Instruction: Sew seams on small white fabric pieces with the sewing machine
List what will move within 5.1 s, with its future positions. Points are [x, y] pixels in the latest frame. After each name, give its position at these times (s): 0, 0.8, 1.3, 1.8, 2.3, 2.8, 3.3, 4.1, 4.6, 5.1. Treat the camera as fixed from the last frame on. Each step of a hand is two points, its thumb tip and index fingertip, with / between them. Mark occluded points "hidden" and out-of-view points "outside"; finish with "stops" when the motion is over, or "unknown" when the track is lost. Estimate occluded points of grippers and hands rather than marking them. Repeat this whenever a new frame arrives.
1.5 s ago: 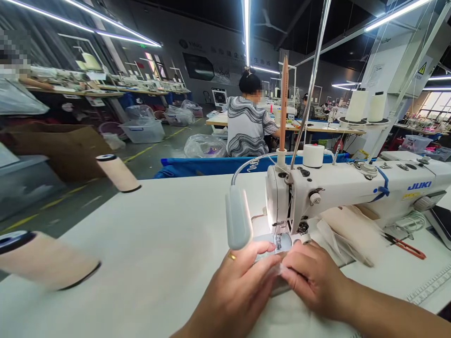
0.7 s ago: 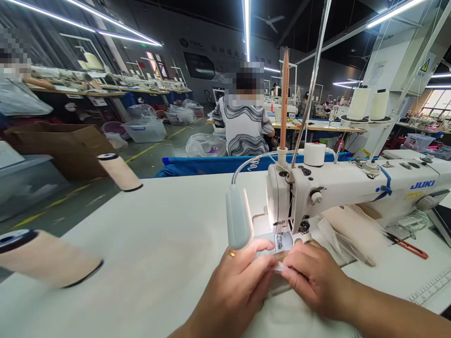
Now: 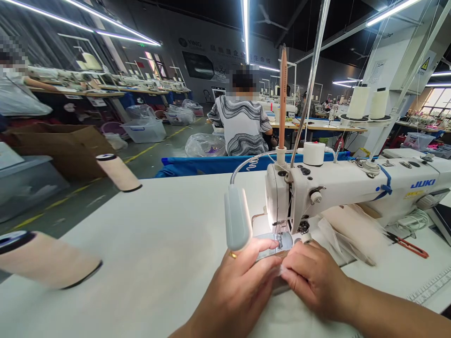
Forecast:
small sheer white fabric piece: [279, 284] [280, 284] [280, 283] [296, 314] [291, 291] [285, 281] [287, 273] [287, 270] [282, 265] [286, 266]
left hand: [264, 265]/[281, 265] [262, 265]/[273, 274] [265, 267]/[274, 276] [289, 303]/[290, 322] [274, 277]/[283, 291] [274, 270]/[282, 277] [265, 271]/[287, 260] [266, 267]/[285, 256] [265, 272]/[286, 263] [270, 264]/[283, 273]
right hand: [287, 271]/[289, 284] [286, 274]/[281, 270] [285, 272]/[288, 279] [307, 309]/[314, 316] [288, 263]/[293, 262] [291, 269]/[289, 276] [297, 256]/[288, 260] [298, 253]/[285, 253] [290, 309]/[298, 293] [286, 293]/[292, 279]

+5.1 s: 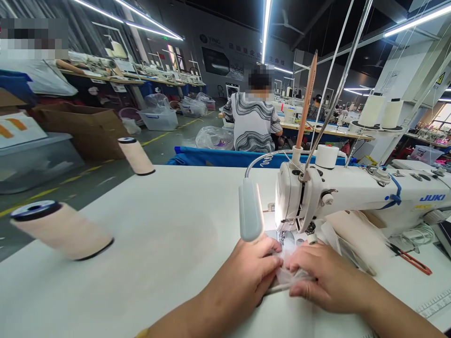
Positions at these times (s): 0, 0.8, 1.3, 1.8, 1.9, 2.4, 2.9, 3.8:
small sheer white fabric piece: [286, 265] [285, 262] [284, 259] [281, 257] [281, 257] [280, 254] [282, 250] [281, 245]
right hand: [285, 292]/[291, 279] [282, 300]/[298, 282] [282, 291]/[292, 279] [284, 275]/[294, 270] [284, 273]/[292, 268] [287, 269]/[285, 259] [290, 266]/[291, 267] [294, 253]/[292, 256]

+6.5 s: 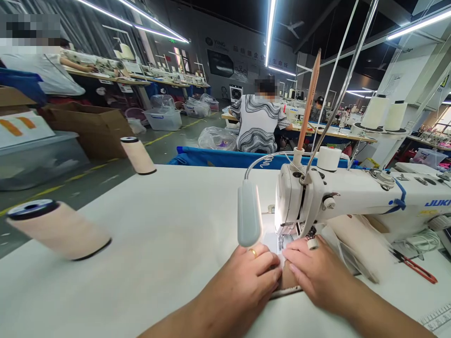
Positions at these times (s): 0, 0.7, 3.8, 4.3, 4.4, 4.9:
small sheer white fabric piece: [278, 250] [278, 251] [182, 258] hidden hidden hidden
small sheer white fabric piece: hidden hidden hidden [336, 254] [331, 269] [294, 311]
left hand: [272, 273]/[277, 286] [268, 277]/[269, 293] unknown
right hand: [296, 265]/[286, 266] [298, 274]/[288, 280] [213, 252]/[212, 239] [338, 280]/[327, 271] [327, 304]/[311, 284] [306, 316]/[294, 265]

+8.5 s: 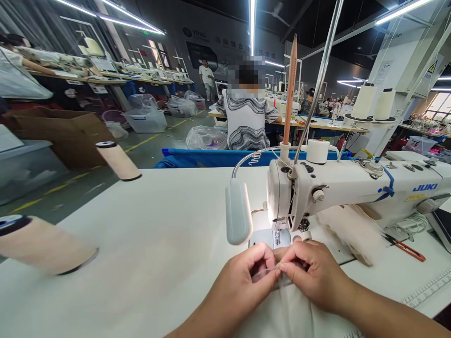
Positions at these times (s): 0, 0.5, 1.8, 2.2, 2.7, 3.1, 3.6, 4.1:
small sheer white fabric piece: [280, 284] [280, 283] [280, 283] [282, 283] [280, 282] [284, 277] [285, 270] [285, 264]
left hand: [281, 267]/[264, 278] [282, 267]/[271, 272] [282, 266]/[268, 281] [284, 263]/[275, 273] [278, 264]/[262, 286] [269, 264]/[275, 279] [271, 264]/[278, 267] [270, 264]/[279, 264]
right hand: [283, 265]/[285, 275] [283, 268]/[285, 275] [277, 277]/[277, 261] [283, 271]/[284, 271] [283, 266]/[285, 270] [286, 257]/[283, 255] [291, 254]/[284, 262] [289, 249]/[281, 248]

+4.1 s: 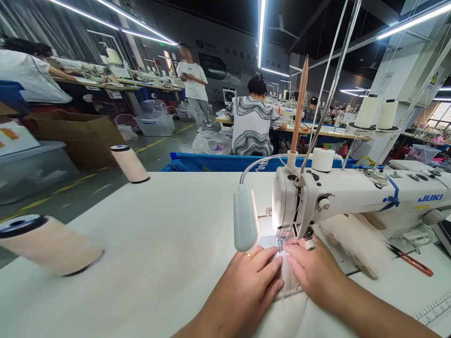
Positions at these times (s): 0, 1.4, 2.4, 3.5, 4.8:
small sheer white fabric piece: [288, 273] [277, 255] [280, 258] [284, 265] [282, 262]
left hand: [272, 273]/[281, 273] [271, 268]/[272, 278] [275, 273]/[270, 280] [260, 281]/[276, 291] [267, 270]/[280, 279]
right hand: [292, 257]/[284, 256] [295, 248]/[293, 257] [295, 245]/[295, 254] [295, 266]/[302, 278] [293, 275]/[292, 282]

